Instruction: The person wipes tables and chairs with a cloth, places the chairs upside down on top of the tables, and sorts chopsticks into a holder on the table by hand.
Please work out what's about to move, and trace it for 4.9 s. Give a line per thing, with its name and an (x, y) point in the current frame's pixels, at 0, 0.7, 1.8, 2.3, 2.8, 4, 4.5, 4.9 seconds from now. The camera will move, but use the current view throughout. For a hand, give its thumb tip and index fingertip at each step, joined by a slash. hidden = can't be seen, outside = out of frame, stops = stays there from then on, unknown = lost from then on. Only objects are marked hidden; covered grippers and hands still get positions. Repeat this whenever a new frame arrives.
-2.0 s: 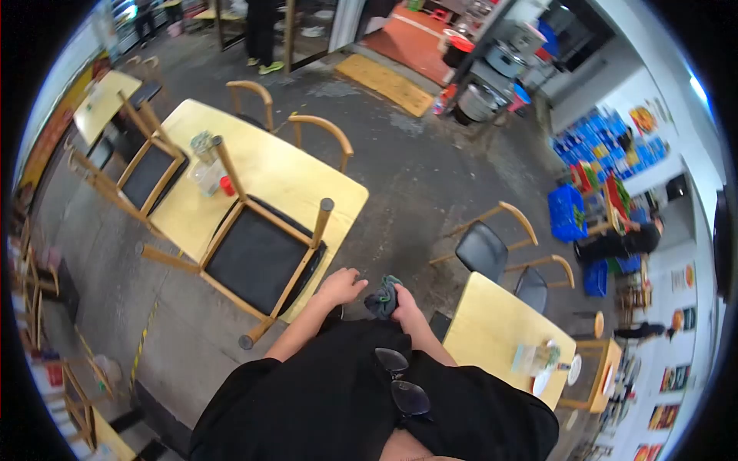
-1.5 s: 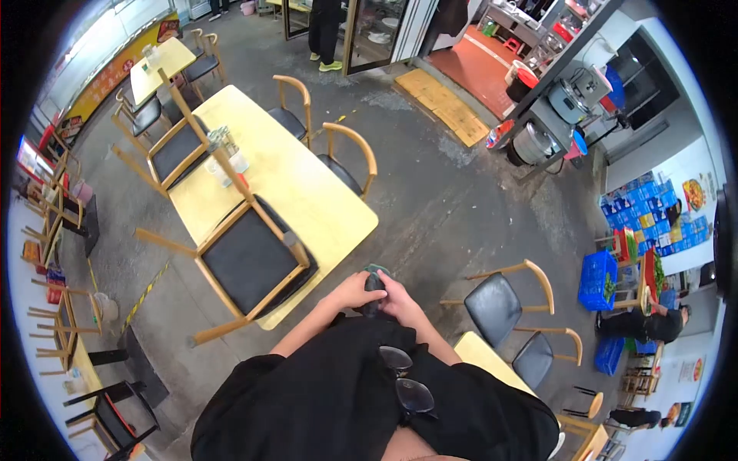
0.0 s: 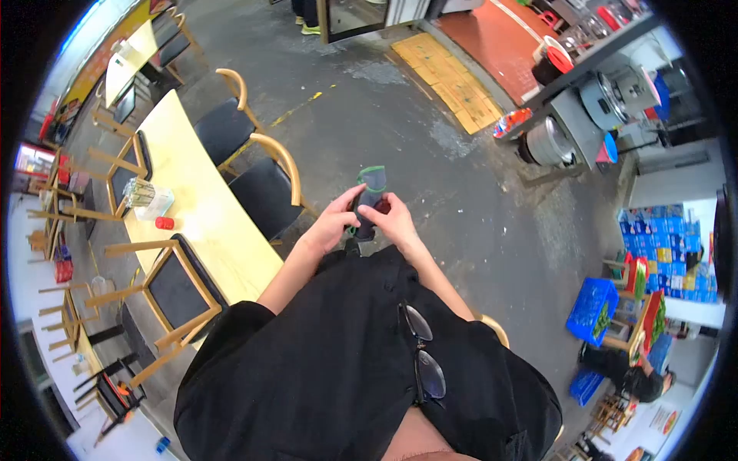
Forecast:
dark gray cloth with green trim: (370, 198) (362, 157) (330, 122) (275, 159) (266, 188) (197, 204) (196, 211) (170, 167)
left hand: (355, 224)/(367, 186) (324, 165)/(331, 160) (300, 148)/(300, 160) (269, 160)/(267, 159) (255, 192)/(262, 189) (248, 235)/(246, 259) (255, 232)/(249, 260) (253, 232)/(250, 260)
right hand: (363, 206)/(374, 203) (377, 125)/(359, 133) (328, 113)/(318, 116) (277, 152)/(272, 150) (258, 180)/(246, 172) (212, 198)/(196, 201) (209, 211)/(194, 217) (178, 170)/(168, 167)

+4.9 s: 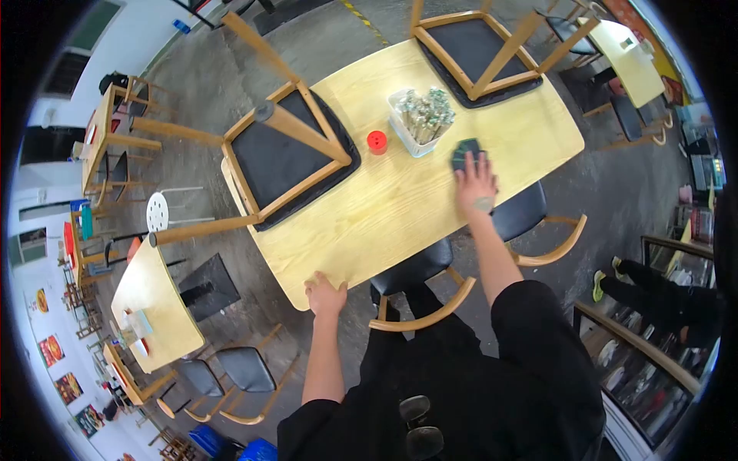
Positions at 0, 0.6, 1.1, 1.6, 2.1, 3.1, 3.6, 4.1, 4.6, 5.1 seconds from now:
dark gray cloth with green trim: (468, 158) (409, 201) (264, 258) (284, 289) (355, 250) (489, 290) (488, 314) (497, 333) (488, 326) (396, 353)
wooden chair with black seat: (415, 273) (415, 273) (415, 273) (415, 273) (415, 273) (413, 279) (410, 271) (405, 272) (392, 296) (390, 298)
left hand: (345, 285)/(314, 273) (339, 295)/(318, 278) (317, 347)/(311, 336) (305, 328)/(287, 311) (322, 325)/(306, 306) (376, 330)/(365, 326) (383, 315)/(385, 313) (382, 314)/(370, 310) (375, 347)/(364, 345) (355, 351)/(360, 353)
right hand: (459, 173)/(469, 154) (395, 212)/(408, 194) (265, 277)/(254, 260) (290, 308)/(273, 295) (364, 265)/(354, 252) (487, 285)/(490, 274) (486, 310)/(488, 298) (497, 328)/(501, 317) (489, 320)/(490, 309) (406, 360)/(398, 349)

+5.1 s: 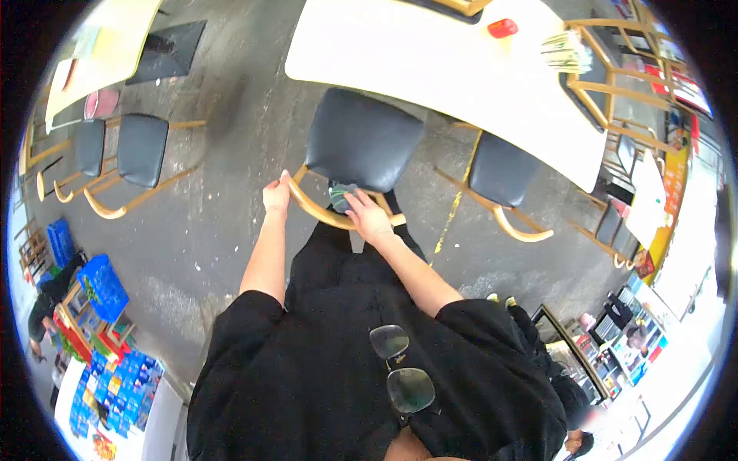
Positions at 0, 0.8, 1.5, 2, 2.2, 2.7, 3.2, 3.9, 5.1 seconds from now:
dark gray cloth with green trim: (343, 198) (313, 214) (371, 235) (387, 173) (418, 144) (342, 114) (343, 188) (344, 187) (423, 189)
wooden chair with black seat: (361, 148) (361, 149) (360, 152) (353, 159) (350, 158) (348, 161) (348, 155) (352, 157) (353, 163)
left hand: (287, 173)/(286, 182) (287, 173)/(283, 186) (281, 179)/(290, 189) (276, 188)/(279, 200) (275, 185)/(277, 195) (277, 186)/(280, 196) (277, 186)/(279, 198) stops
right hand: (348, 213)/(347, 194) (330, 231)/(317, 227) (393, 239)/(381, 240) (386, 184)/(391, 160) (406, 146)/(427, 133) (333, 126)/(338, 104) (336, 198)/(324, 199) (351, 192)/(333, 184) (438, 197)/(429, 180)

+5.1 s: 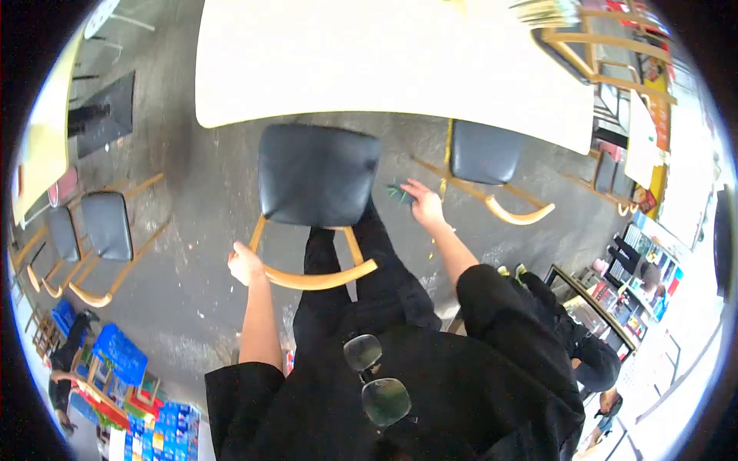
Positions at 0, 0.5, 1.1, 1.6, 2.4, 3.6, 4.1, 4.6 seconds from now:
dark gray cloth with green trim: (401, 194) (484, 69) (490, 79) stops
wooden chair with black seat: (317, 184) (317, 187) (353, 181) (357, 194) (171, 258) (332, 162) (320, 78) (310, 50)
left hand: (237, 244)/(244, 254) (243, 244)/(246, 245) (323, 228)/(323, 220) (295, 264)/(307, 256) (169, 364)/(181, 357) (255, 381)/(256, 399) (195, 208)/(201, 230) (203, 156)/(204, 165)
right hand: (419, 202)/(405, 186) (508, 113)/(529, 80) (336, 253)/(343, 232) (334, 223)/(361, 214) (438, 273)/(406, 301) (475, 286)/(472, 262) (434, 204)/(434, 176) (406, 160)/(407, 132)

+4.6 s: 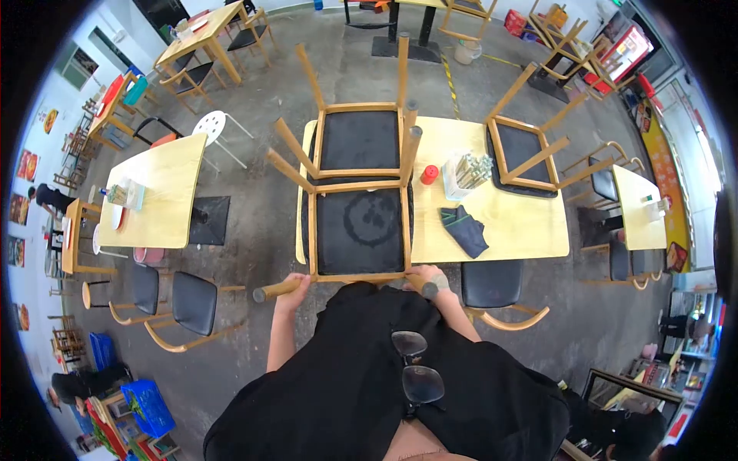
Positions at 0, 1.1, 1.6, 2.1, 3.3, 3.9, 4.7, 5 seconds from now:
dark gray cloth with green trim: (465, 230) (465, 230) (465, 230) (462, 226) (500, 293) (502, 356) (536, 339) (541, 362)
left hand: (308, 276)/(306, 281) (309, 279)/(307, 277) (306, 276)/(302, 275) (354, 300)/(343, 295) (422, 320)/(410, 311) (415, 342)/(405, 331) (458, 362)/(445, 355) (505, 353)/(493, 345)
right hand: (405, 288)/(407, 274) (402, 287)/(404, 275) (408, 283)/(406, 272) (462, 238)/(457, 221) (504, 297)/(506, 290) (506, 361)/(508, 354) (539, 349)/(541, 340) (545, 367)/(546, 361)

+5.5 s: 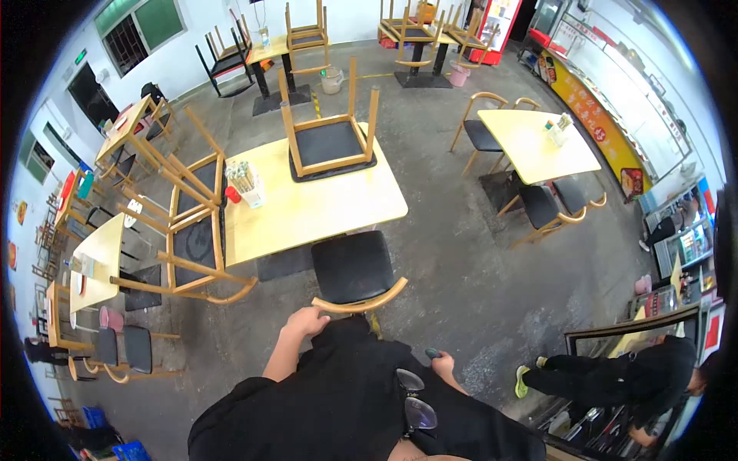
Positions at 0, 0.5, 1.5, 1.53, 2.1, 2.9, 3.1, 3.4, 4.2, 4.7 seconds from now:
dark gray cloth with green trim: (434, 354) (437, 325) (318, 187) (317, 188) (296, 188) (379, 172) (381, 180) (297, 201) (376, 203) (289, 226)
left hand: (328, 319)/(320, 312) (330, 277)/(322, 274) (310, 246)/(289, 239) (310, 246)/(290, 239) (309, 243)/(284, 236) (307, 240)/(285, 235) (304, 243)/(284, 234) (298, 252)/(285, 235) (296, 257)/(283, 242) (296, 255)/(284, 243)
right hand: (435, 359)/(437, 353) (439, 329)/(445, 323) (327, 218)/(322, 193) (328, 219)/(322, 195) (302, 220)/(292, 202) (376, 189)/(375, 178) (373, 193)/(377, 183) (301, 221)/(294, 212) (377, 221)/(372, 208) (302, 244)/(289, 241)

